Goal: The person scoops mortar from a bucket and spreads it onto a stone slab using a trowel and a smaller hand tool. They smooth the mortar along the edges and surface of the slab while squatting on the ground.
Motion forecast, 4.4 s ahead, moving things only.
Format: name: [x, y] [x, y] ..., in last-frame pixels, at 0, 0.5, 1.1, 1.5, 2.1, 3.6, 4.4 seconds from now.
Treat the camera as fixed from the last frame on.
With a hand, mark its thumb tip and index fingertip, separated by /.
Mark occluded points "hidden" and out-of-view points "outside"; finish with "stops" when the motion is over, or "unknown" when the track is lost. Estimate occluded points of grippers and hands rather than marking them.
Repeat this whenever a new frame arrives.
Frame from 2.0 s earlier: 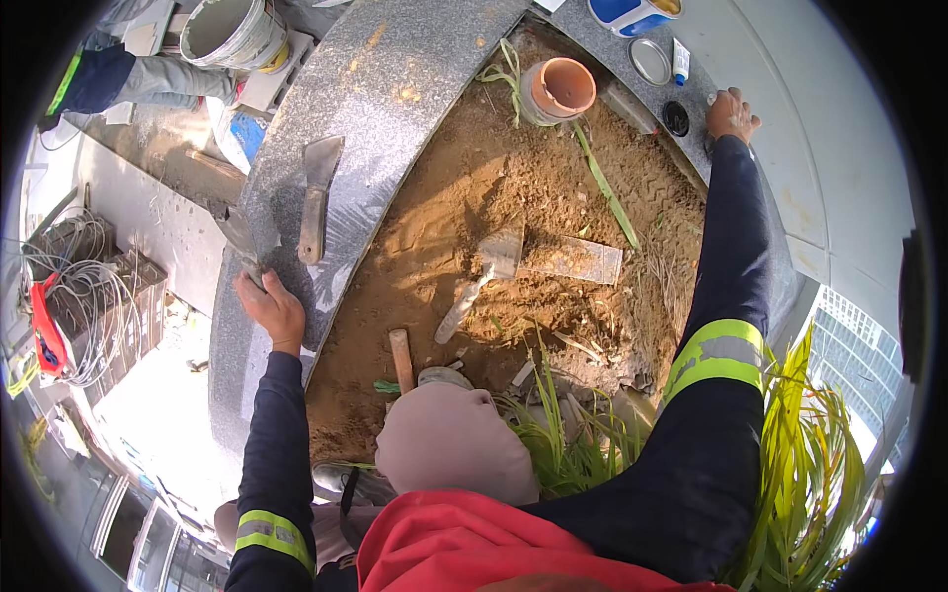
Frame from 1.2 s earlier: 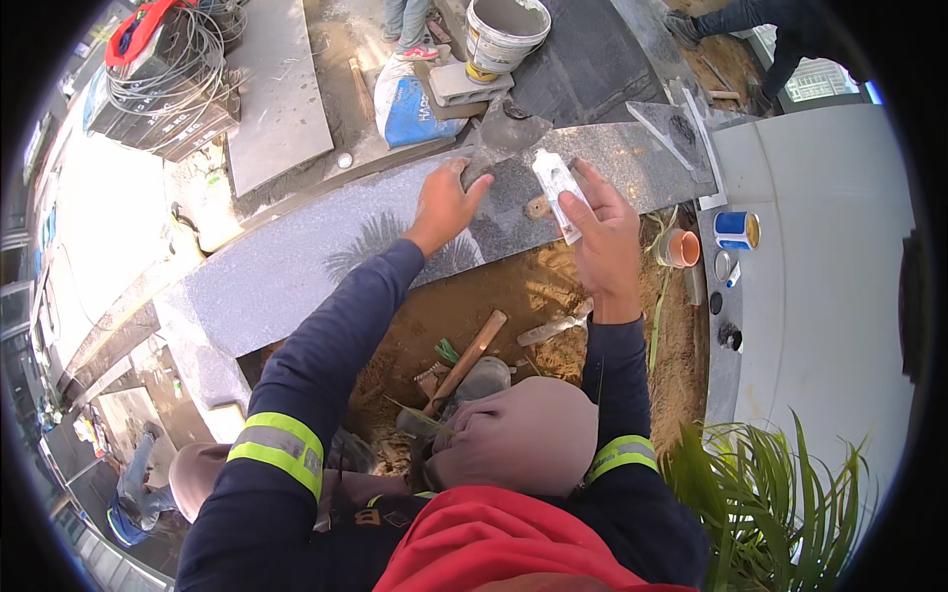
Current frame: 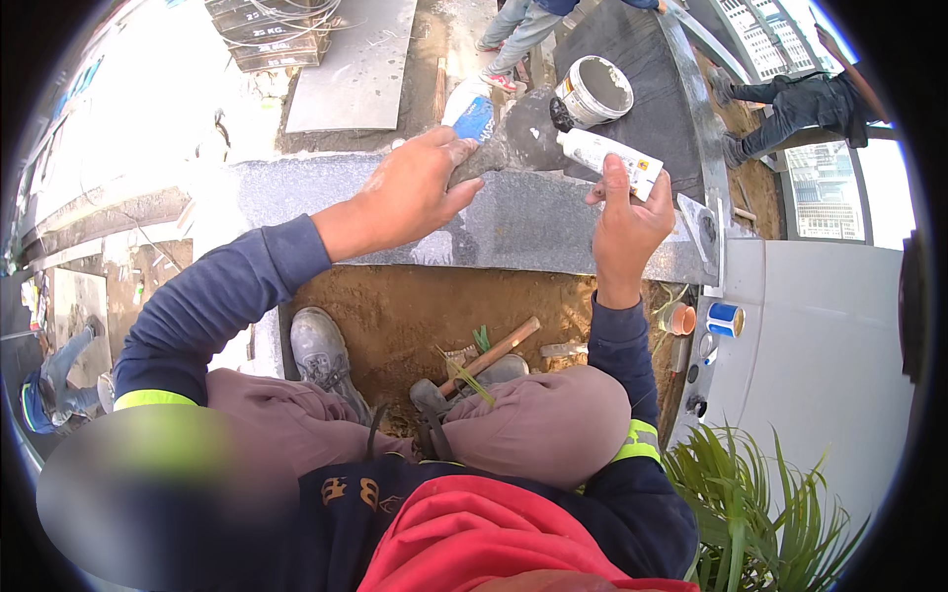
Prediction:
wide mortar trowel: [518, 139] [522, 150] [524, 152] [522, 158] [481, 131] [491, 98] [510, 152]
narrow putty knife with wooden handle: [613, 239] [613, 239] [613, 239] [613, 239] [613, 239] [551, 171] [622, 184]
white squeeze tube: [612, 160] [599, 166] [594, 171] [583, 177] [660, 253] stops
left hand: [472, 182]/[472, 146] [483, 188]/[479, 156] [482, 190]/[478, 161] [475, 195]/[472, 164] [437, 168]/[429, 138] [465, 156]/[452, 139] [452, 172]/[448, 182]
right hand: [611, 156]/[617, 160] [602, 164]/[609, 165] [598, 171]/[610, 166] [579, 175]/[593, 166] [667, 265]/[662, 258] [553, 195]/[535, 173] [610, 212]/[625, 176]

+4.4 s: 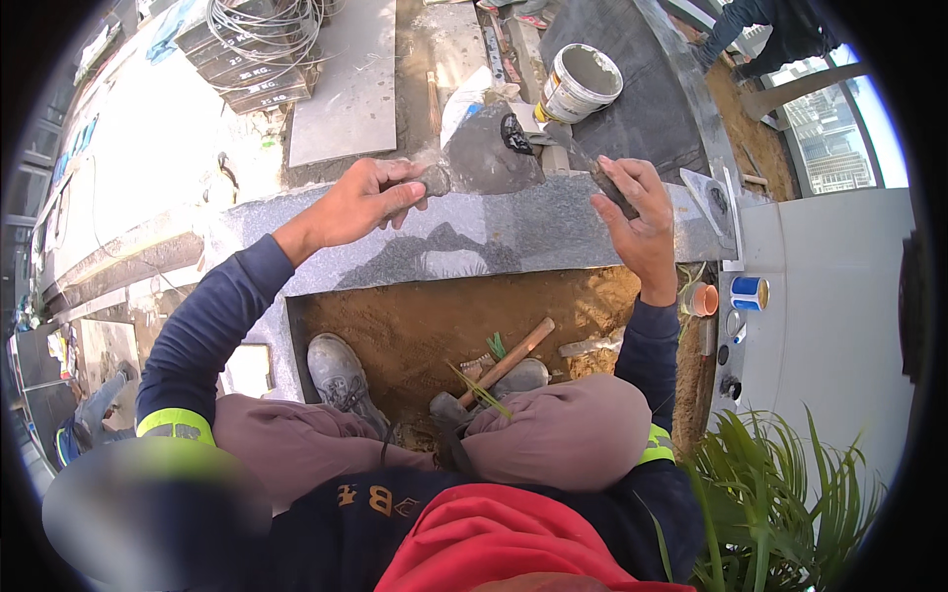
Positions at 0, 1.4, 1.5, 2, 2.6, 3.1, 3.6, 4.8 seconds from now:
wide mortar trowel: [480, 155] [468, 153] [473, 155] [472, 163] [470, 164] [468, 157] [479, 161] [469, 95]
narrow putty knife with wooden handle: [592, 167] [539, 188] [541, 172] [534, 193] [527, 200] [551, 178] [570, 170] [538, 179]
left hand: [424, 186]/[426, 197] [436, 194]/[431, 182] [440, 199]/[433, 190] [446, 203]/[436, 189] [442, 204]/[432, 206] [440, 197]/[429, 213] [441, 199]/[435, 220] [439, 157]/[420, 139]
right hand: [594, 199]/[600, 158] [544, 222]/[540, 183] [549, 219]/[544, 178] [544, 223]/[535, 183] [541, 228]/[533, 188] [546, 229]/[540, 189] [573, 207]/[574, 170] [567, 200]/[537, 181]

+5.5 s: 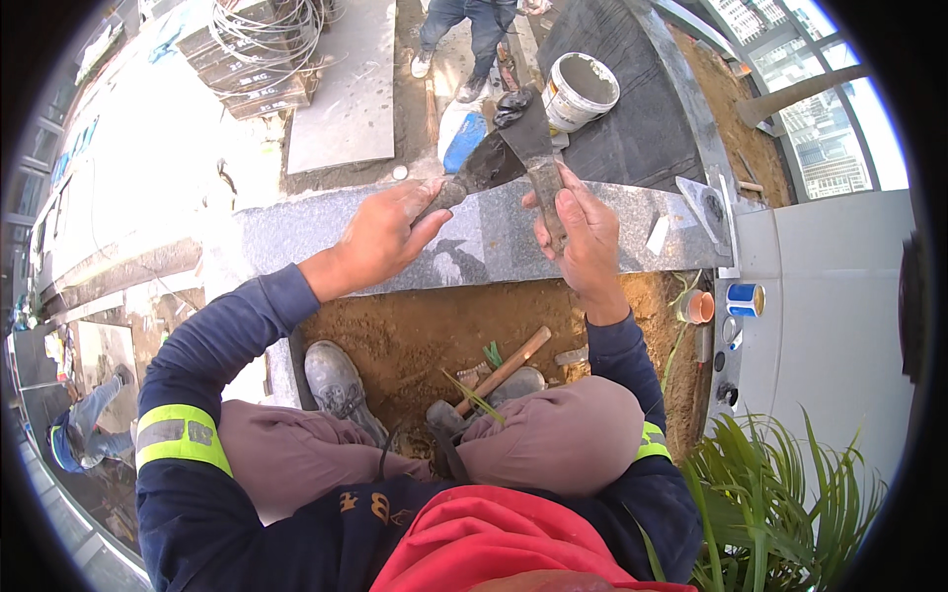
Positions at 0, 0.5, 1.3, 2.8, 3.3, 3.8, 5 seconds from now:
wide mortar trowel: [486, 163] [463, 155] [475, 167] [500, 170] [472, 134] [532, 196] [555, 198]
narrow putty knife with wooden handle: [541, 166] [541, 183] [536, 205] [581, 181] [611, 176] [580, 153] [578, 222]
left hand: [443, 217]/[437, 182] [437, 201]/[426, 193] [449, 210]/[439, 213] [454, 206]/[443, 236] [427, 173]/[438, 200] [486, 221]/[474, 264] [497, 217]/[508, 251]
right hand: [566, 192]/[542, 168] [548, 227]/[542, 189] [551, 230]/[540, 192] [593, 208]/[588, 178] [605, 209]/[601, 178] [564, 209]/[555, 179] [602, 201]/[553, 205]

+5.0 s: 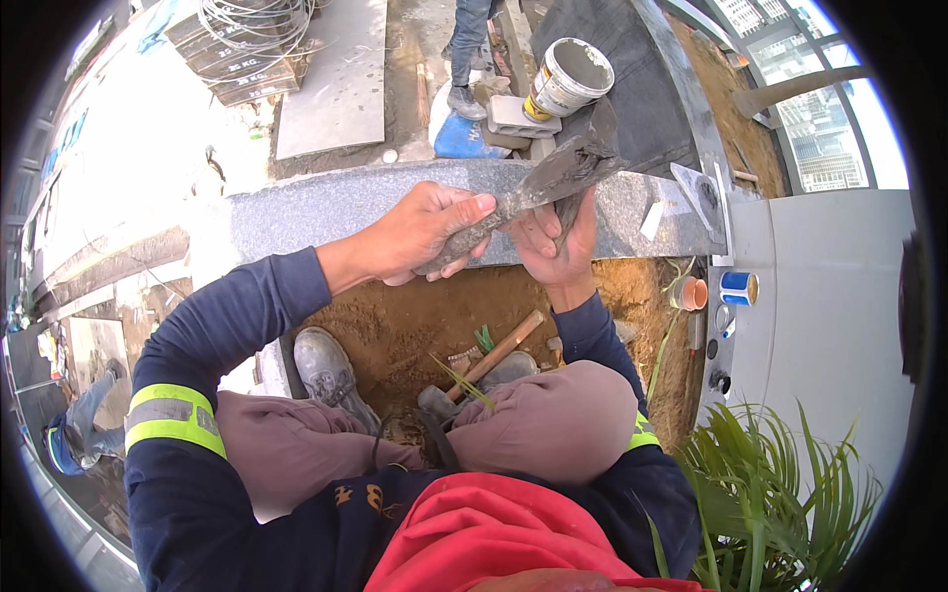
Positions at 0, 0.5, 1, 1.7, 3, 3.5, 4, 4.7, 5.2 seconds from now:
wide mortar trowel: [548, 178] [485, 105] [481, 109] [459, 147] [470, 149] [494, 144] [451, 78] [475, 123] [471, 156]
narrow putty knife with wooden handle: [572, 203] [590, 178] [546, 173] [534, 165] [542, 166] [577, 163] [532, 172] [561, 165] [546, 172]
left hand: [487, 196]/[499, 232] [452, 147]/[448, 161] [450, 175]/[437, 149] [432, 184]/[419, 194] [438, 188]/[417, 218] [440, 174]/[428, 212] [432, 139]/[412, 122] [444, 187]/[428, 161] [448, 199]/[432, 199]
right hand: [596, 181]/[546, 184] [594, 200]/[556, 198] [555, 191]/[533, 206] [539, 211]/[535, 170] [556, 199]/[555, 164] [584, 174]/[583, 142] [567, 196]/[530, 187] [564, 196]/[569, 158] [551, 217]/[546, 178]

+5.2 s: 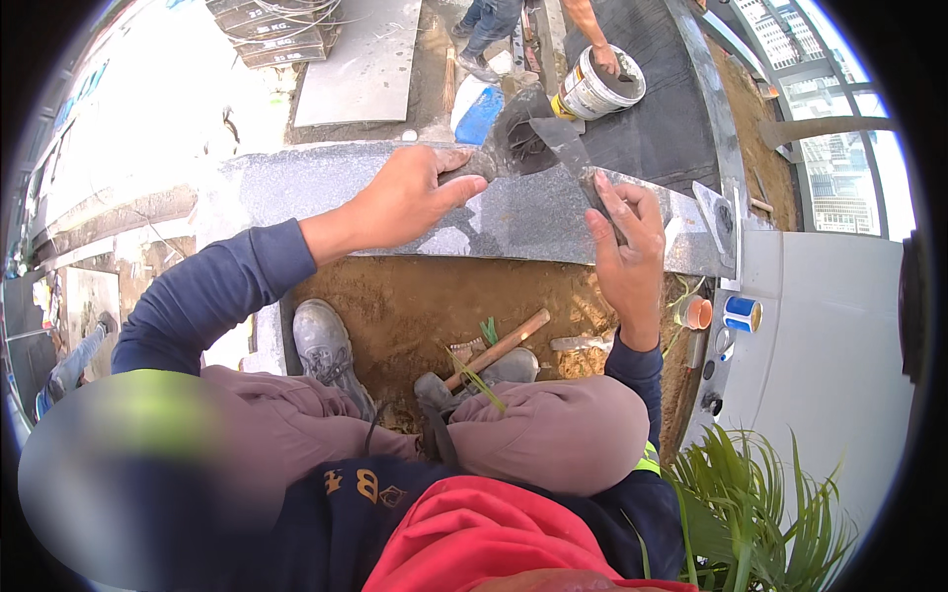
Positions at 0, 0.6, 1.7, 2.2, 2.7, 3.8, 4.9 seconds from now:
wide mortar trowel: [508, 141] [506, 146] [533, 138] [499, 104] [463, 95] [476, 125] [474, 125]
narrow putty knife with wooden handle: [581, 169] [556, 195] [605, 178] [592, 166] [659, 234] [639, 277] [593, 273]
left hand: [479, 181]/[460, 179] [478, 183]/[461, 190] [479, 161]/[458, 196] [473, 145]/[452, 145] [425, 131]/[418, 145] [448, 152]/[436, 164] [443, 157]/[426, 170]
right hand: [579, 214]/[581, 175] [571, 222]/[571, 181] [608, 192]/[611, 164] [602, 205]/[602, 169] [657, 258]/[649, 234] [627, 282]/[632, 276] [578, 273]/[594, 275]

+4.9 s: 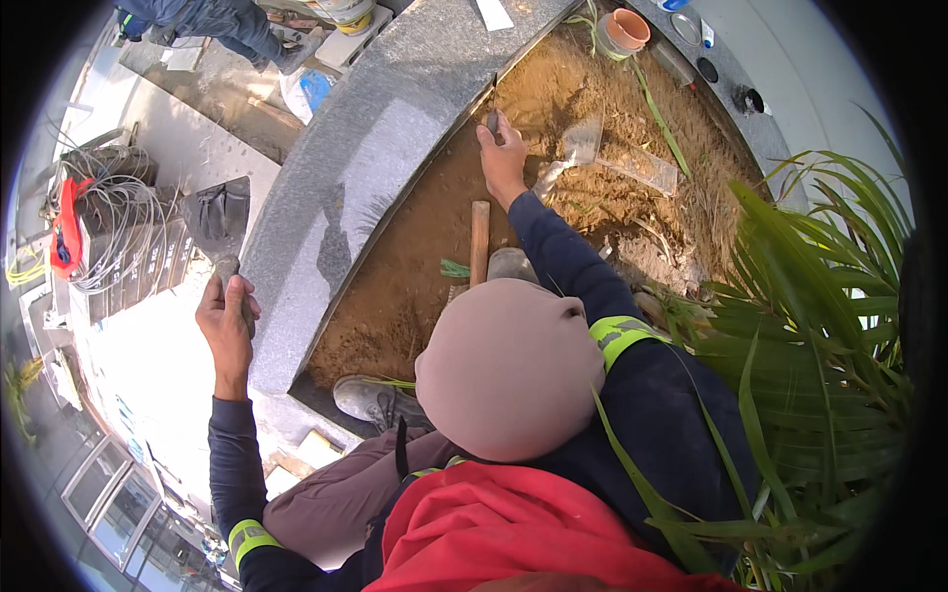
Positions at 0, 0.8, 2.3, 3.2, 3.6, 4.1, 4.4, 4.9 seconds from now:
narrow putty knife with wooden handle: [493, 112] [481, 117] [568, 55] [475, 101] [561, 66] [516, 91] [501, 112] [486, 126]
right hand: [481, 130]/[499, 111] [469, 124]/[479, 110] [560, 70]/[571, 62] [486, 100]/[490, 86] [555, 76]/[556, 67] [513, 107]/[511, 96] [499, 130]/[498, 123] [476, 142]/[482, 132]

